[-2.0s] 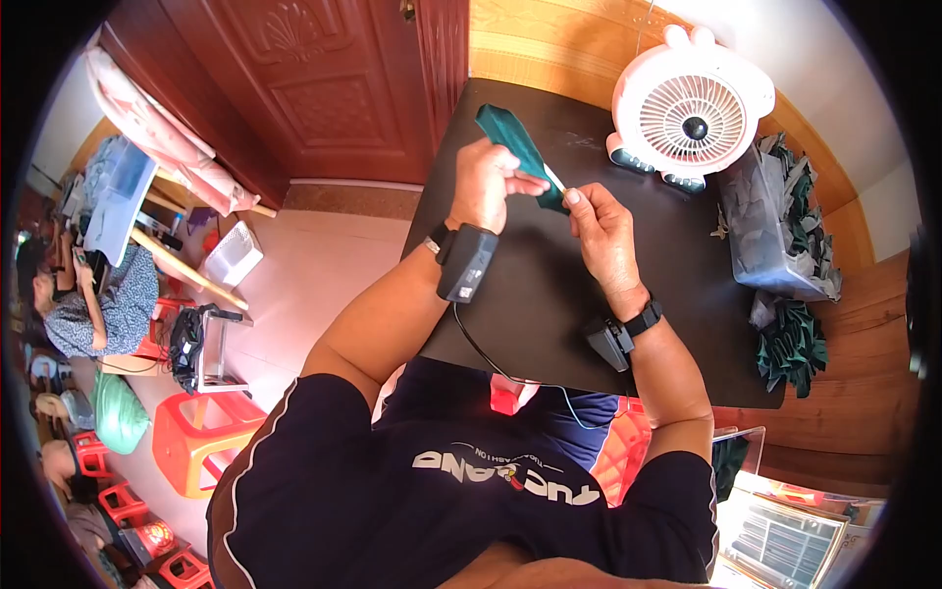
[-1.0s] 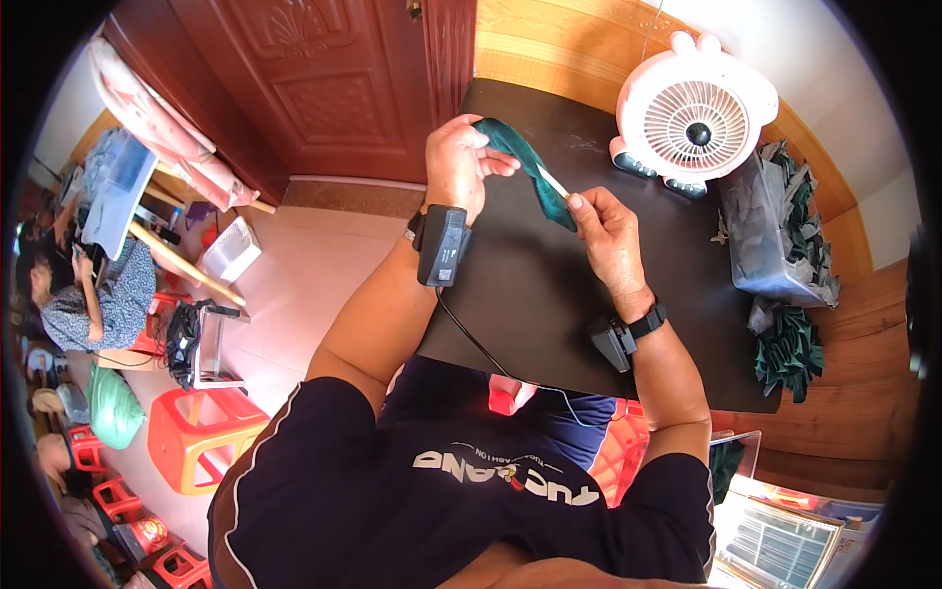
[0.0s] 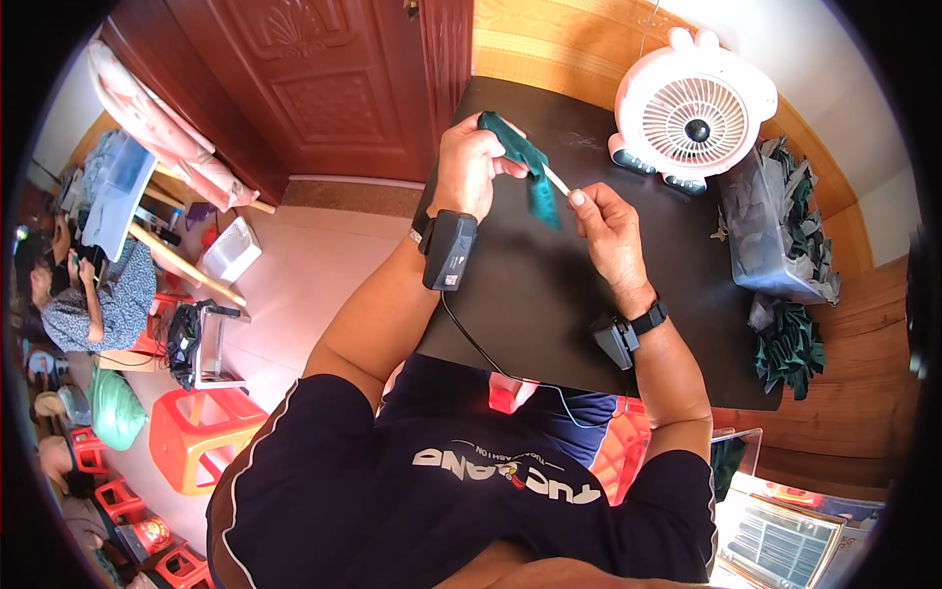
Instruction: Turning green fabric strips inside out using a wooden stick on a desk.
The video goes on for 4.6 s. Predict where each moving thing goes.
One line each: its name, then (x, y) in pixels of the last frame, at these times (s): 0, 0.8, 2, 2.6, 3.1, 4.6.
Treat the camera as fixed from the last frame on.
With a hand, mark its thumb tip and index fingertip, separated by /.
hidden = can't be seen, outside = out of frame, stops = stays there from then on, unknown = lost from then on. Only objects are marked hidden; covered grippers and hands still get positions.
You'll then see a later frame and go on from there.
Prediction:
left hand: (500, 142)/(518, 135) (491, 130)/(502, 116) (473, 126)/(482, 111) (500, 137)/(520, 140) (499, 135)/(516, 131) (510, 127)/(541, 121)

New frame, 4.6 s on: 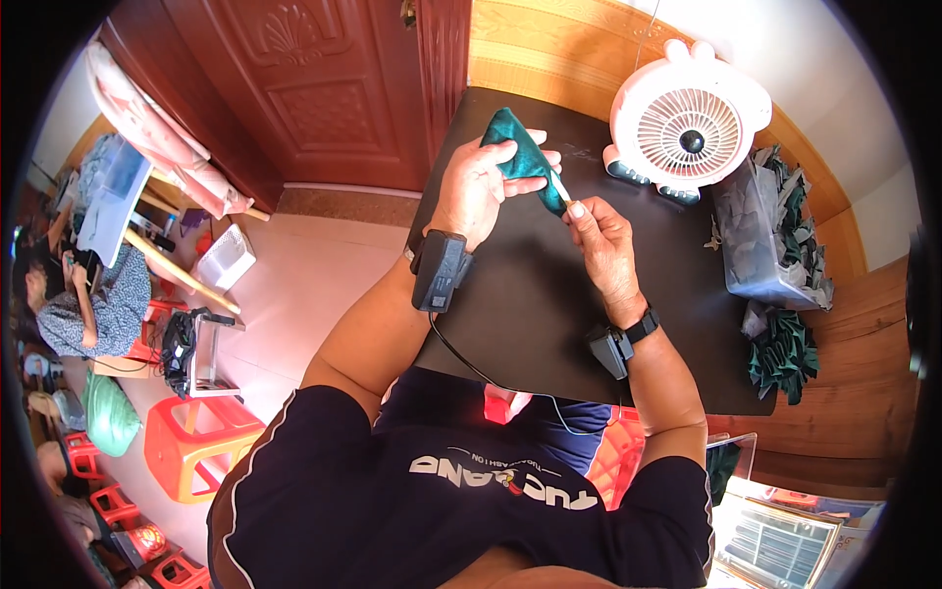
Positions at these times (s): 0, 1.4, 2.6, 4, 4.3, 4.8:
green velvet fabric strip: (525, 156) (522, 158) (529, 166) (519, 182) (525, 191) (528, 182)
thin wooden stick: (558, 183) (549, 185) (560, 186) (546, 201) stops
left hand: (507, 139)/(536, 133) (496, 127)/(515, 112) (480, 136)/(480, 98) (481, 151)/(493, 151) (488, 161)/(499, 160) (489, 155)/(506, 149)
right hand: (570, 206)/(568, 224) (556, 212)/(561, 227) (565, 207)/(569, 220) (549, 223)/(558, 223) (562, 213)/(559, 223) (561, 210)/(561, 221)

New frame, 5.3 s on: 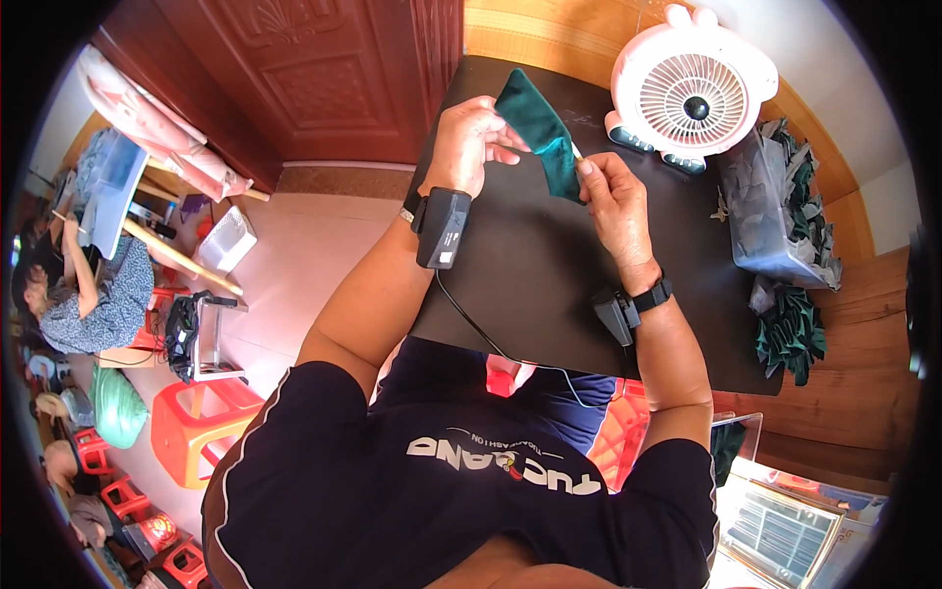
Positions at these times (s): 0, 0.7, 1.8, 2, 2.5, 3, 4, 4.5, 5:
green velvet fabric strip: (543, 133) (534, 140) (532, 149) (528, 161) (532, 165) (537, 125) (533, 138) stops
thin wooden stick: (574, 150) (561, 155) (566, 170) (562, 178) (566, 184) (566, 161) stops
left hand: (496, 119)/(511, 120) (486, 96)/(502, 94) (476, 99)/(515, 70) (509, 134)/(530, 62) (511, 142)/(535, 123) (466, 81)/(504, 81) (504, 103)/(528, 99) (498, 99)/(525, 96) (503, 105)/(525, 101)
right hand: (583, 162)/(579, 175) (574, 167)/(568, 184) (579, 179)/(572, 188) (578, 183)/(567, 204) (582, 186)/(573, 215) (582, 171)/(573, 191) (578, 169)/(568, 194) (574, 171)/(567, 196) (568, 176)/(567, 197)

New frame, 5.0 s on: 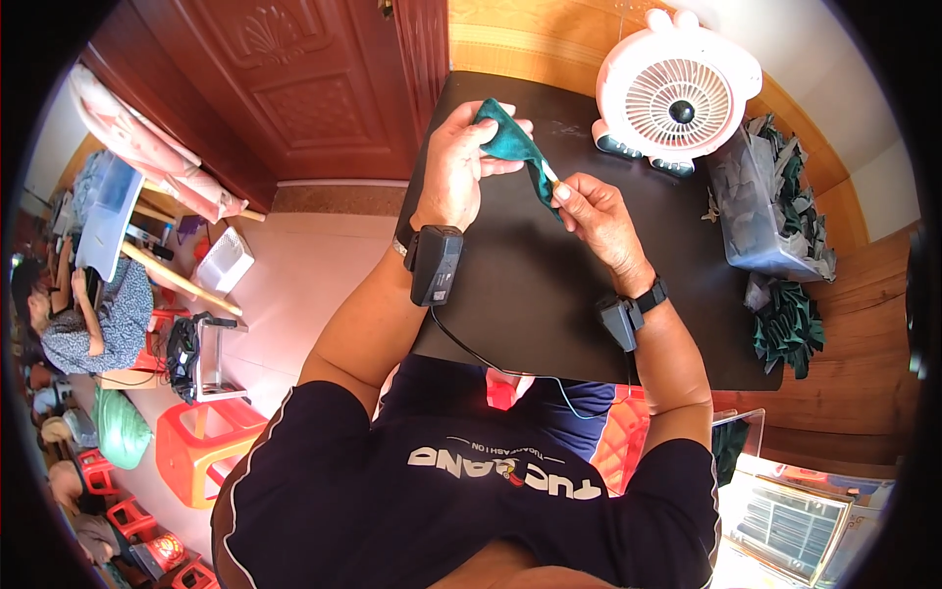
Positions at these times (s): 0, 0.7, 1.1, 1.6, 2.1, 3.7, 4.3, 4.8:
green velvet fabric strip: (518, 146) (519, 151) (521, 148) (514, 151) (507, 164) (504, 169) (512, 173) (516, 170)
thin wooden stick: (548, 171) (547, 171) (551, 166) (546, 168) (532, 177) (532, 182) (536, 182) (544, 178)
left hand: (490, 121)/(511, 115) (478, 130)/(496, 115) (476, 124)/(494, 120) (467, 126)/(487, 124) (463, 133)/(484, 136) (474, 143)/(485, 149) (482, 143)/(488, 152) (487, 146)/(487, 157)
right hand: (556, 188)/(556, 208) (554, 189)/(561, 202) (560, 182)/(566, 183) (558, 186)/(562, 186) (544, 198)/(542, 207) (539, 202)/(540, 214) (547, 192)/(544, 208) (548, 192)/(549, 200)

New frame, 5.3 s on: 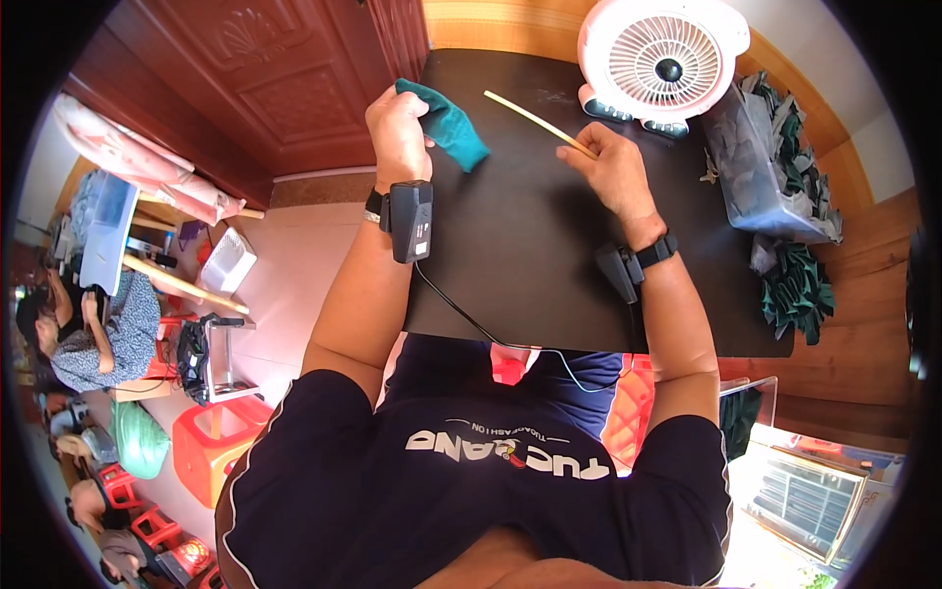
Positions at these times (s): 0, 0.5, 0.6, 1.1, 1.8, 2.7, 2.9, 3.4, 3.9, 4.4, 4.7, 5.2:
green velvet fabric strip: (446, 125) (490, 134) (487, 132) (504, 154) (534, 142) (554, 169) (580, 175) (531, 197) (471, 260) stops
thin wooden stick: (545, 125) (569, 128) (576, 130) (576, 130) (618, 122) (587, 106) (656, 109) (598, 119) (618, 177) stops
left hand: (418, 103)/(423, 103) (412, 90)/(420, 87) (408, 91)/(411, 90) (456, 106)/(467, 84) (526, 138)/(542, 131) (540, 165)/(554, 170) (541, 181)/(553, 183) (493, 167)/(502, 167) (481, 273)/(486, 211) (431, 340)/(440, 275) (417, 338)/(430, 281) (423, 319)/(433, 263)
right hand: (564, 153)/(582, 155) (541, 169)/(533, 164) (545, 163)/(540, 163) (552, 151)/(549, 163) (584, 123)/(568, 132) (565, 134)/(568, 128) (610, 106)/(612, 105) (609, 141)/(614, 134) (538, 209)/(549, 160) (494, 298)/(510, 228) (514, 284)/(531, 221) (412, 331)/(418, 251)

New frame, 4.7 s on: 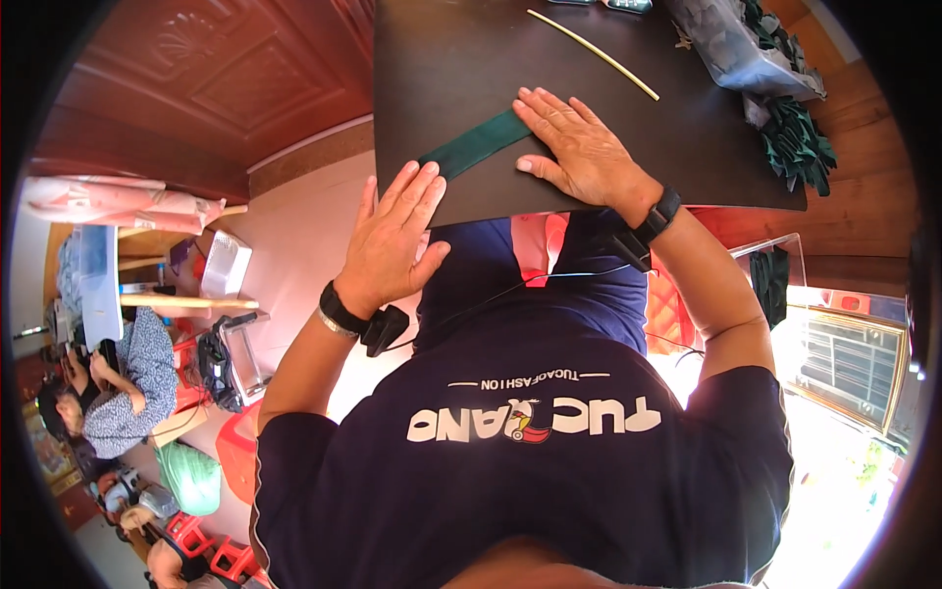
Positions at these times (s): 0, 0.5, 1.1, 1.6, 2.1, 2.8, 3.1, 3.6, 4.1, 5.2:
green velvet fabric strip: (474, 146) (474, 146) (470, 195) (510, 217) (795, 309) (779, 283) (775, 285) (771, 277) (771, 277) hidden
left hand: (439, 245)/(438, 182) (440, 223)/(436, 162) (394, 235)/(415, 202) (410, 217)/(410, 208) (438, 181)/(437, 193) (446, 189)/(441, 193) (448, 189)/(444, 193) (464, 200)/(460, 202) (457, 195)/(460, 192) (444, 199)/(443, 157)
right hand: (524, 165)/(523, 104) (432, 235)/(417, 153) (523, 226)/(508, 189) (569, 227)/(565, 218) (802, 337)/(803, 325) (783, 316)/(790, 302) (774, 324)/(782, 311) (768, 285)/(770, 281) (790, 276)/(791, 275) outside

